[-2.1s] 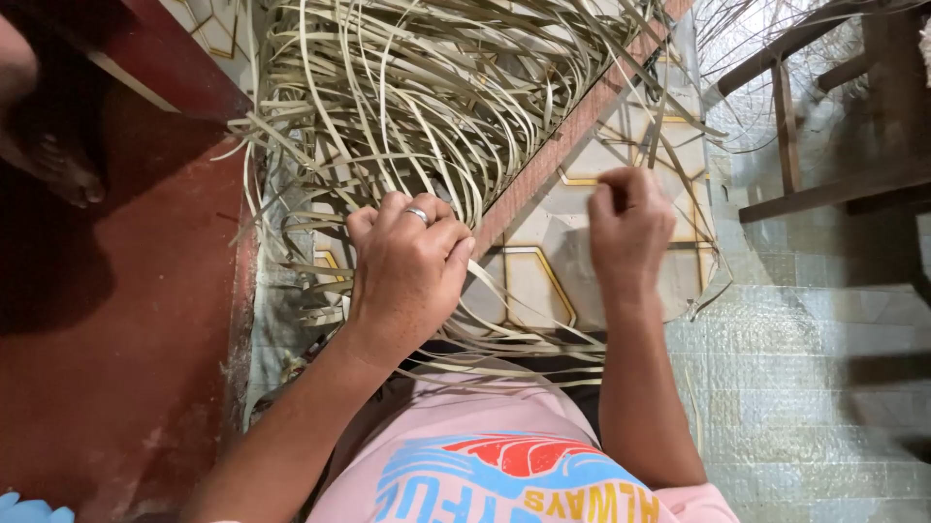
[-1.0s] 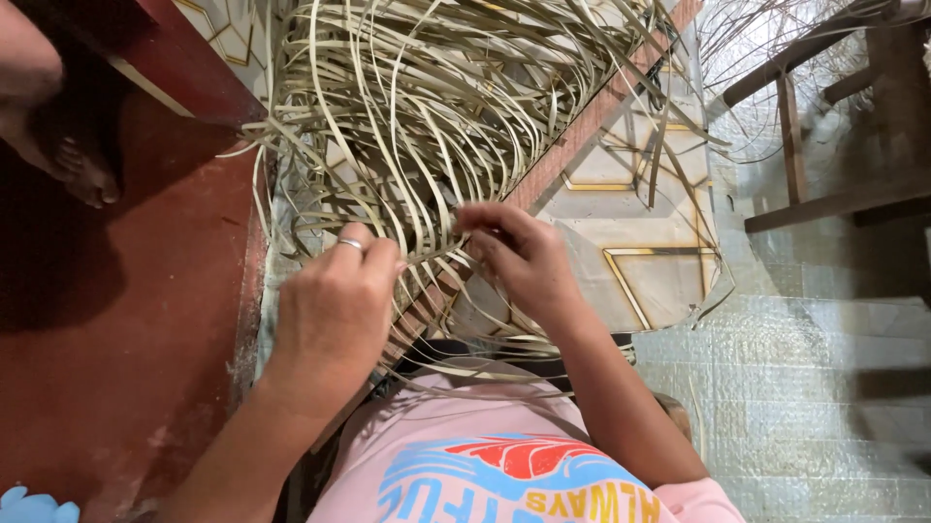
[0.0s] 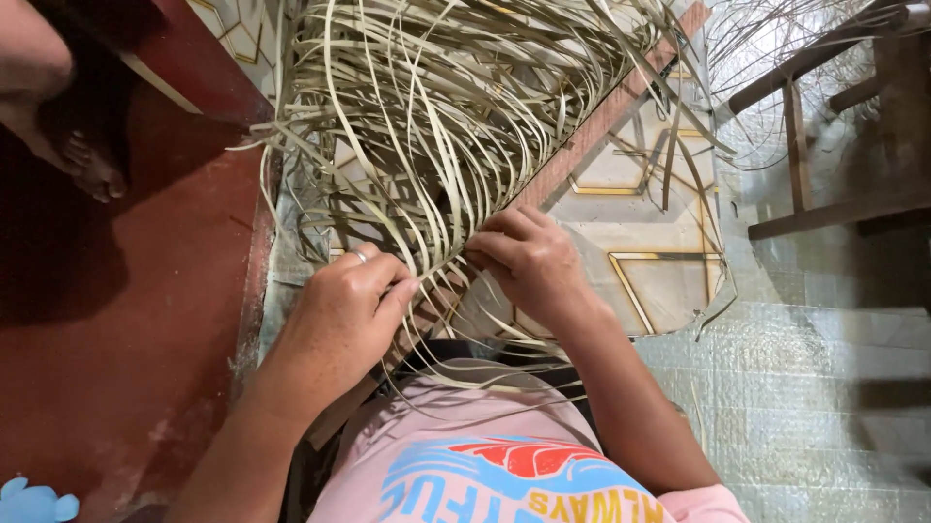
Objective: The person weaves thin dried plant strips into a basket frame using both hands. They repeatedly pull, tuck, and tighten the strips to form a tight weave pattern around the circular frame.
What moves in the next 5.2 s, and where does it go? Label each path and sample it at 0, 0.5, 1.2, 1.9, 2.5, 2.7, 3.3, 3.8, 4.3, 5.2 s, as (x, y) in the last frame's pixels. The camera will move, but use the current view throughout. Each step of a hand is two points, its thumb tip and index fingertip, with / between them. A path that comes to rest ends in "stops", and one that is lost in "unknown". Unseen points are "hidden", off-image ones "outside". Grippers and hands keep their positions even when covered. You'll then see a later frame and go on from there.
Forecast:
left hand: (413, 285)/(399, 297) (404, 287)/(415, 286) (416, 284)/(415, 297) (347, 290)/(383, 286) (414, 282)/(410, 283) (432, 290)/(426, 302) (425, 285)/(422, 271) (429, 276)/(433, 270) (441, 282)/(429, 289) (434, 281)/(442, 279)
right hand: (465, 251)/(469, 246) (427, 274)/(418, 262) (450, 337)/(468, 329) (426, 304)/(433, 311) (431, 322)/(430, 316) (462, 273)/(455, 275) (424, 249)/(444, 242) (495, 306)/(506, 283) (445, 277)/(468, 292) (470, 338)/(480, 311)

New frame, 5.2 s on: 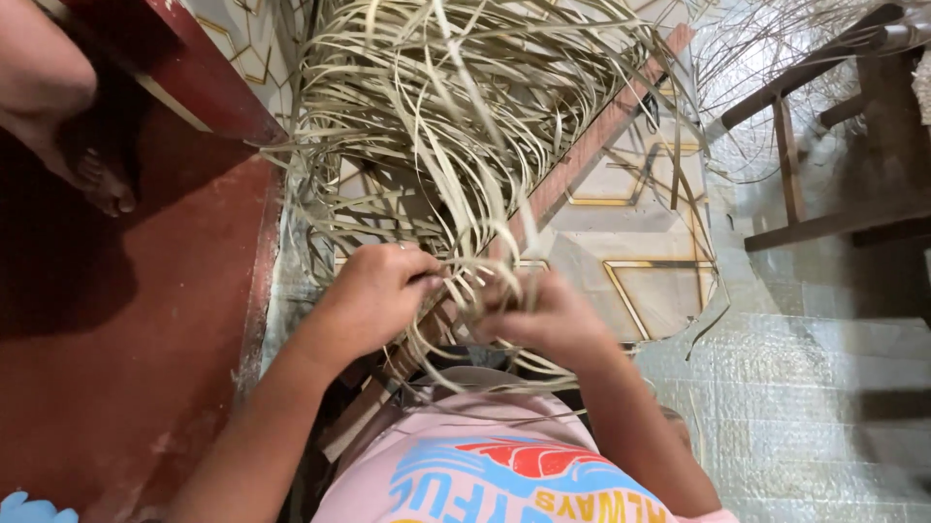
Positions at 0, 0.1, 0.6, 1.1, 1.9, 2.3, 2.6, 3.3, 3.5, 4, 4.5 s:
weaving of dried plant strips: (447, 173) (447, 172) (452, 166) (443, 167) (450, 168) (451, 164) (452, 163) (461, 162) stops
left hand: (433, 285)/(441, 283) (445, 287)/(441, 283) (437, 269)/(443, 281) (434, 274)/(448, 270) (452, 272)/(448, 281) (444, 269)/(442, 268) (438, 274)/(455, 256) (450, 281)/(449, 285) (460, 272)/(448, 278) (460, 259)/(450, 274) (458, 275)/(447, 286)
right hand: (468, 338)/(477, 312) (458, 356)/(459, 330) (456, 283)/(457, 285) (491, 252)/(488, 231) (517, 322)/(537, 289) (481, 274)/(478, 278) (538, 232)/(530, 276) (521, 236)/(524, 232) (510, 306)/(509, 280) (479, 291)/(476, 280) (548, 244)/(563, 232)

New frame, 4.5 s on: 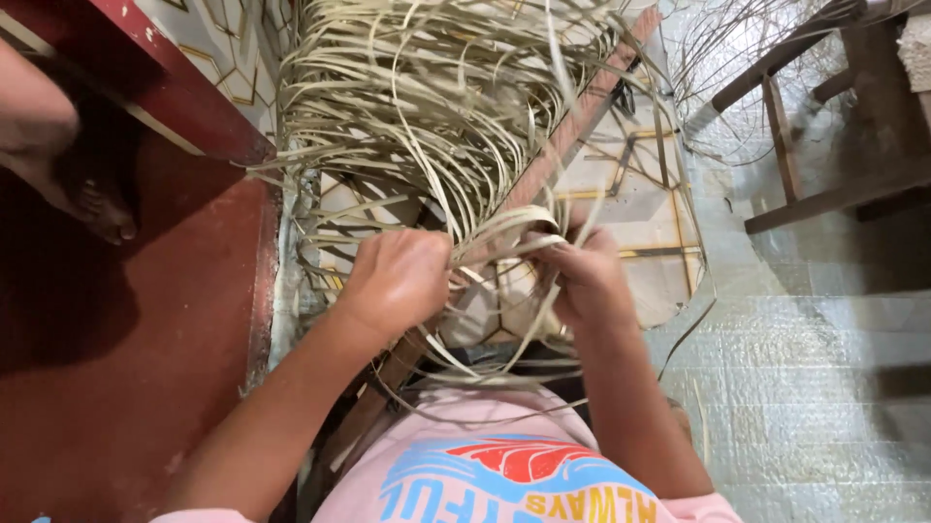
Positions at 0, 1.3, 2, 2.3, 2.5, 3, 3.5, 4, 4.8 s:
weaving of dried plant strips: (435, 169) (438, 165) (441, 160) (438, 160) (440, 159) (446, 159) (443, 160) (434, 158) (424, 152)
left hand: (438, 277)/(428, 289) (452, 264)/(435, 276) (450, 249)/(456, 257) (447, 256)/(446, 268) (449, 258)/(441, 267) (446, 257)/(430, 276) (432, 251)/(446, 275) (433, 257)/(449, 266) (460, 265)/(445, 263)
right hand: (521, 241)/(536, 227) (494, 289)/(484, 284) (466, 265)/(482, 254) (466, 242)/(475, 240) (475, 231)/(485, 228) (507, 298)/(512, 252) (548, 407)/(533, 385) (790, 206)/(780, 189) (755, 274)/(753, 267)

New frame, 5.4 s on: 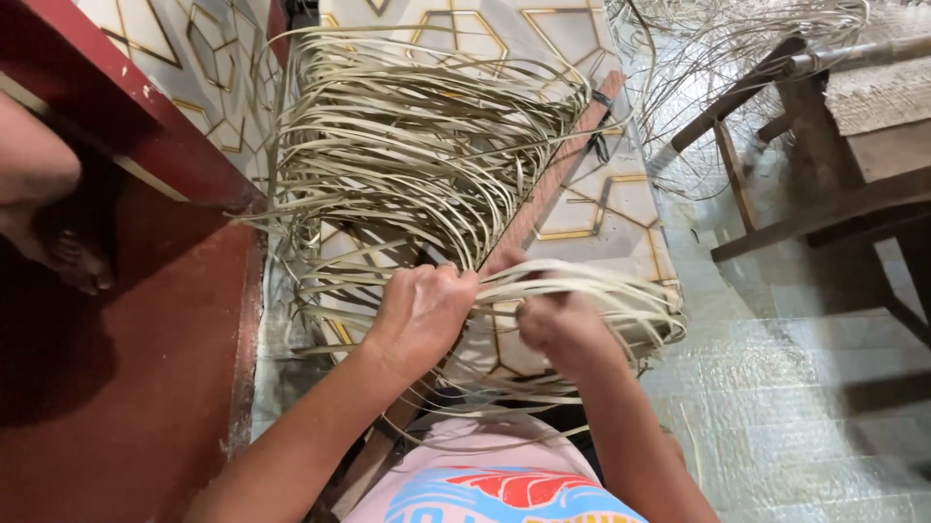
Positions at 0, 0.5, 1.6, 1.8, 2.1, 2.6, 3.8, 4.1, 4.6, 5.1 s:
weaving of dried plant strips: (429, 200) (428, 199) (407, 230) (401, 237) (395, 254) (399, 254) (406, 254) (411, 249) (413, 253) (434, 240)
left hand: (455, 291)/(457, 303) (416, 310)/(441, 331) unknown
right hand: (513, 304)/(516, 270) (881, 180)/outside (778, 401)/(784, 404) (688, 358)/(676, 351) (510, 321)/(501, 308) (453, 326)/(439, 263) (444, 328)/(443, 317) (465, 329)/(457, 311) (440, 312)/(443, 287) unknown

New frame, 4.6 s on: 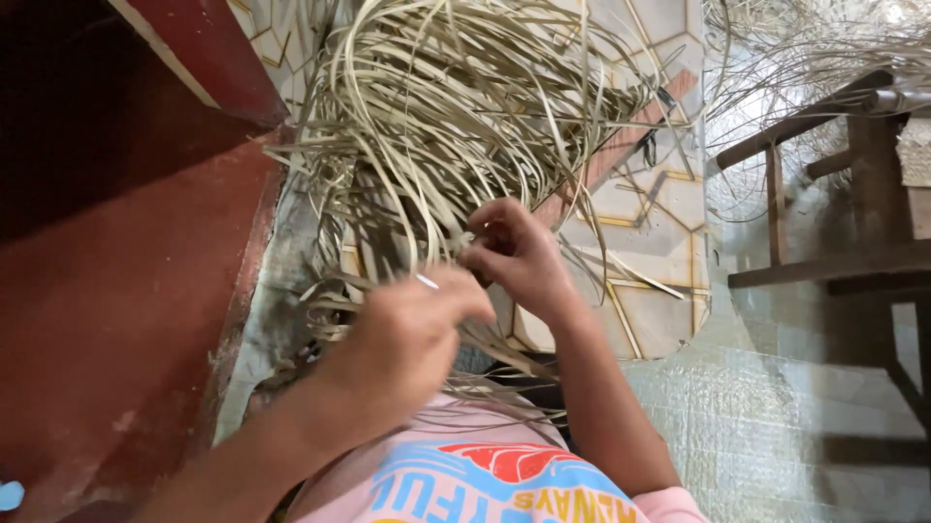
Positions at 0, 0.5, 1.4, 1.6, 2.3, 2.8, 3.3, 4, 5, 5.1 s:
weaving of dried plant strips: (460, 183) (485, 174) (449, 186) (451, 188) (447, 192) (454, 193) (466, 177) (469, 179) (460, 185) (460, 185)
left hand: (431, 300)/(478, 302) (479, 386)/(491, 381) (428, 301)/(451, 277) (432, 286)/(447, 278) (87, 149)/(89, 142) (422, 296)/(428, 296) (404, 281)/(397, 288) (402, 296)/(401, 308) (412, 312)/(402, 327) (412, 314)/(403, 328)

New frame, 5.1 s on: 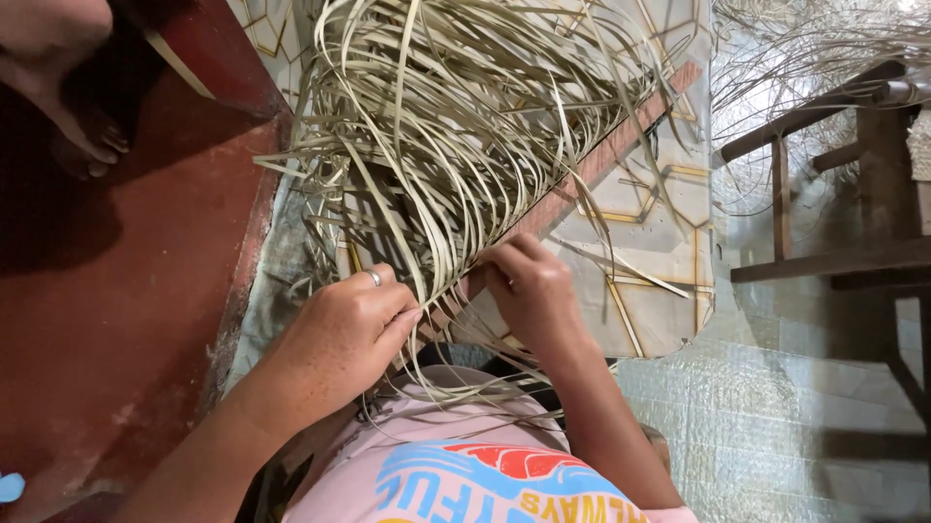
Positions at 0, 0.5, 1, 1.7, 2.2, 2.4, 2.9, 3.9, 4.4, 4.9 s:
weaving of dried plant strips: (458, 180) (462, 185) (464, 180) (471, 182) (477, 181) (475, 179) (466, 182) (471, 182) (462, 183) (457, 183)
left hand: (409, 313)/(399, 327) (413, 317)/(409, 327) (421, 318)/(404, 337) (363, 308)/(398, 314) (418, 310)/(426, 311) (428, 316)/(420, 310) (423, 308)/(424, 299) (432, 298)/(412, 304) (428, 299)/(418, 296) (423, 296)/(415, 302)
right hand: (483, 266)/(476, 262) (431, 289)/(426, 285) (441, 369)/(460, 364) (424, 343)/(439, 350) (453, 330)/(449, 332) (502, 301)/(493, 280) (431, 282)/(435, 266) (433, 328)/(448, 340) (541, 292)/(546, 256) (463, 279)/(468, 259)

